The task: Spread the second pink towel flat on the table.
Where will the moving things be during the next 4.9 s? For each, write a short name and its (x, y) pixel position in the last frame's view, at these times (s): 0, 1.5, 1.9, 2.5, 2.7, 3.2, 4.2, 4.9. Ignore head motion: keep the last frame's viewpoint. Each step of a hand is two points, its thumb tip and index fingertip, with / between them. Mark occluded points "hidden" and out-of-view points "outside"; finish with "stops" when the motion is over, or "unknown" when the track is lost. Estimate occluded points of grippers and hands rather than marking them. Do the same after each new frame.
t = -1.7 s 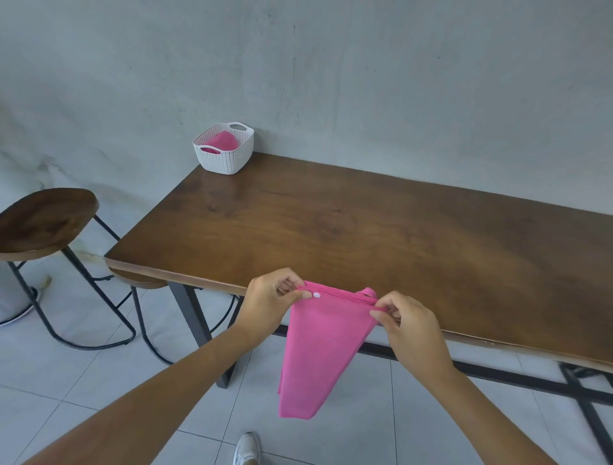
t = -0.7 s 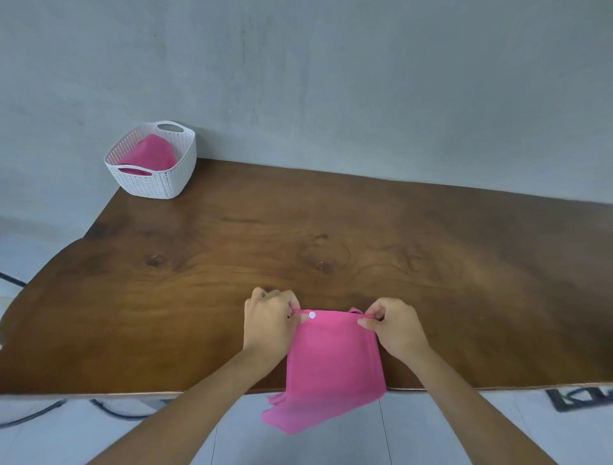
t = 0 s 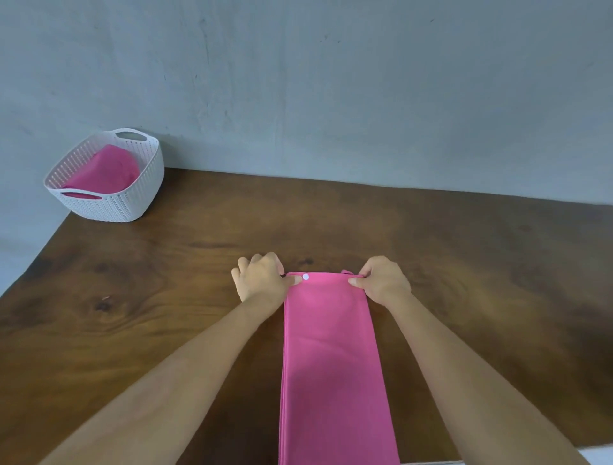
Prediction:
pink towel with white tag: (334, 379) (319, 267) (320, 279) (336, 314) (339, 325) (343, 320) (362, 310) (358, 303)
left hand: (304, 273)/(281, 273) (308, 177)/(281, 193) (316, 189)/(288, 184) (345, 234)/(345, 213) (344, 234)/(344, 213) (354, 252)/(366, 234) (326, 246)/(318, 224) (317, 260)/(294, 240)
right hand: (350, 278)/(359, 284) (346, 177)/(360, 192) (349, 206)/(359, 214) (371, 268)/(375, 275) (378, 301)/(384, 313) (401, 393)/(417, 430) (489, 336)/(513, 367) (491, 296)/(503, 310)

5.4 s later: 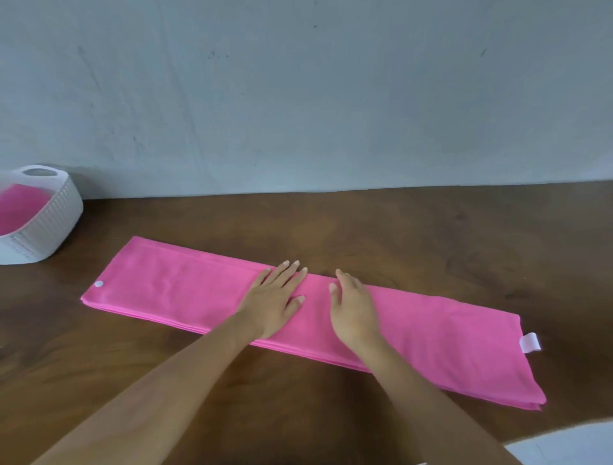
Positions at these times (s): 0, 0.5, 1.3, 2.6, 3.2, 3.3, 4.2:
left hand: (303, 293)/(304, 265) (213, 283)/(211, 251) (148, 265)/(132, 244) (303, 280)/(295, 257) (297, 297)/(279, 278) (301, 308)/(279, 288) (333, 381)/(295, 357)
right hand: (334, 282)/(340, 269) (286, 291)/(310, 266) (275, 277)/(304, 257) (444, 299)/(442, 268) stops

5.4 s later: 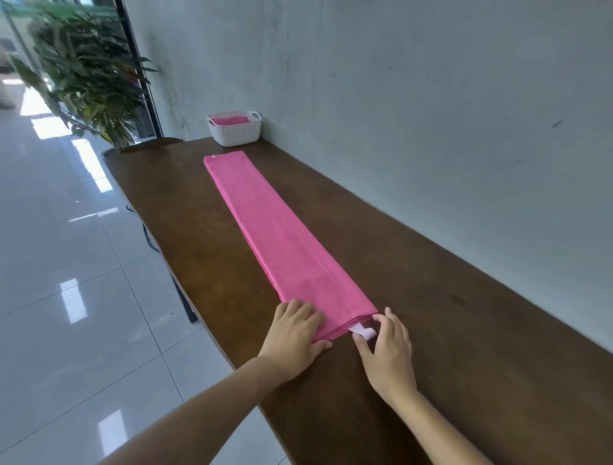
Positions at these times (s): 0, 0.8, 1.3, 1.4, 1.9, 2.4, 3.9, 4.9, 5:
pink towel with white tag: (283, 242) (275, 256) (274, 257) (275, 257) (269, 259) (268, 258) (265, 253) (263, 248) (263, 248)
left hand: (333, 338)/(325, 318) (299, 357)/(297, 352) (308, 356)/(306, 353) (309, 356)/(307, 353) (290, 354)/(288, 356) (293, 341)/(282, 346) (286, 330)/(267, 342) (282, 316)/(278, 318) (280, 312)/(274, 309)
right hand: (356, 333)/(372, 317) (334, 357)/(349, 364) (330, 358)/(327, 343) (331, 359)/(327, 342) (318, 355)/(319, 346) (318, 338)/(320, 337) (314, 322)/(315, 326) (309, 312)/(311, 312) (309, 306)/(311, 307)

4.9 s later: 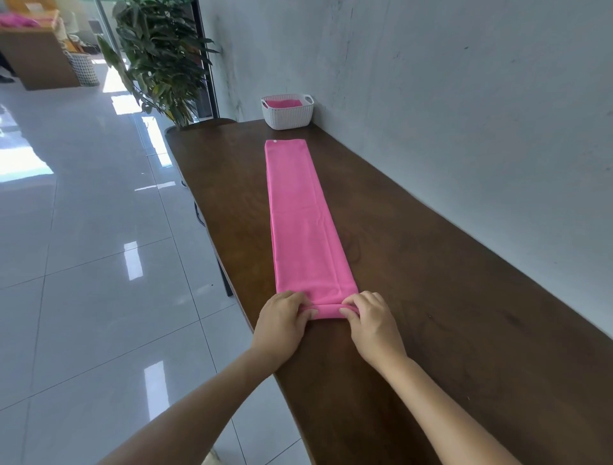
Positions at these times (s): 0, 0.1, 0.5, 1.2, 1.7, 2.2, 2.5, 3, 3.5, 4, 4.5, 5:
pink towel with white tag: (303, 235) (302, 234) (302, 229) (295, 218) (292, 212) (287, 205) (284, 206) (285, 201) (286, 198) (285, 196) (276, 205) (277, 202)
left hand: (315, 307)/(311, 308) (313, 303)/(307, 298) (312, 309)/(307, 299) (307, 283)/(294, 281) (301, 281)/(295, 275) (296, 260)/(291, 259) (289, 255)/(285, 252) (287, 248)/(284, 249) (286, 232)/(276, 228) (275, 241)/(276, 232) (261, 240)/(259, 245) (263, 241)/(262, 232)
right hand: (343, 307)/(344, 307) (343, 301)/(345, 302) (341, 290)/(347, 294) (340, 279)/(348, 280) (336, 260)/(352, 266) (334, 256)/(344, 254) (326, 250)/(338, 259) (327, 236)/(339, 246) (323, 239)/(335, 240) (313, 231)/(329, 249) (295, 242)/(305, 240) (297, 233)/(309, 241)

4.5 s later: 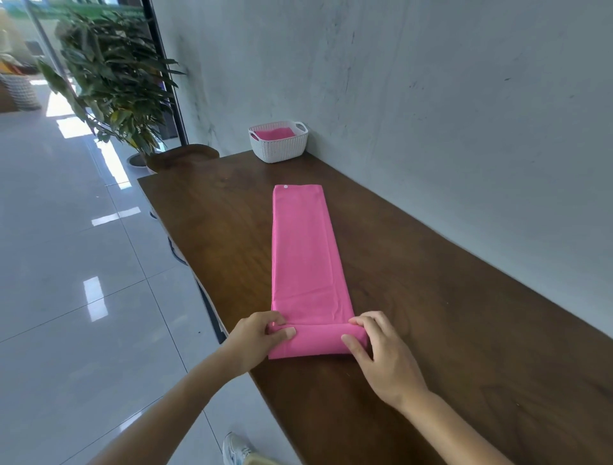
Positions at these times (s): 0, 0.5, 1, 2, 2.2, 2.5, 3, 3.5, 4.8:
pink towel with white tag: (308, 278) (307, 273) (304, 267) (301, 267) (301, 263) (301, 275) (297, 278) (293, 268) (294, 276)
left hand: (295, 327)/(290, 331) (300, 332)/(293, 314) (294, 317)/(288, 305) (297, 322)/(283, 296) (292, 314)/(282, 292) (290, 314)/(283, 306) (286, 303)/(280, 299) (287, 316)/(278, 287) (288, 318)/(278, 286)
right hand: (346, 333)/(349, 319) (341, 314)/(350, 316) (343, 304)/(349, 310) (335, 285)/(352, 296) (330, 285)/(343, 285) (331, 316)/(341, 291) (332, 298)/(341, 302) (327, 275)/(338, 269) (324, 275)/(335, 285)

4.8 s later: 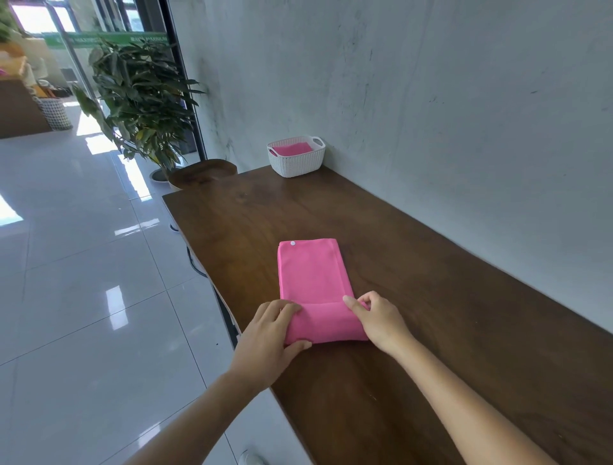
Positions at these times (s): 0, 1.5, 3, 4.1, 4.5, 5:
pink towel with white tag: (317, 294) (316, 309) (318, 312) (310, 314) (299, 311) (310, 305)
left hand: (312, 338)/(301, 304) (315, 350)/(308, 304) (315, 340)/(307, 299) (319, 339)/(317, 285) (337, 337)/(323, 288) (340, 324)/(313, 281)
right hand: (347, 293)/(358, 302) (343, 296)/(352, 301) (334, 289)/(339, 294) (327, 303)/(336, 296) (331, 287)/(335, 302) (349, 259)/(322, 289)

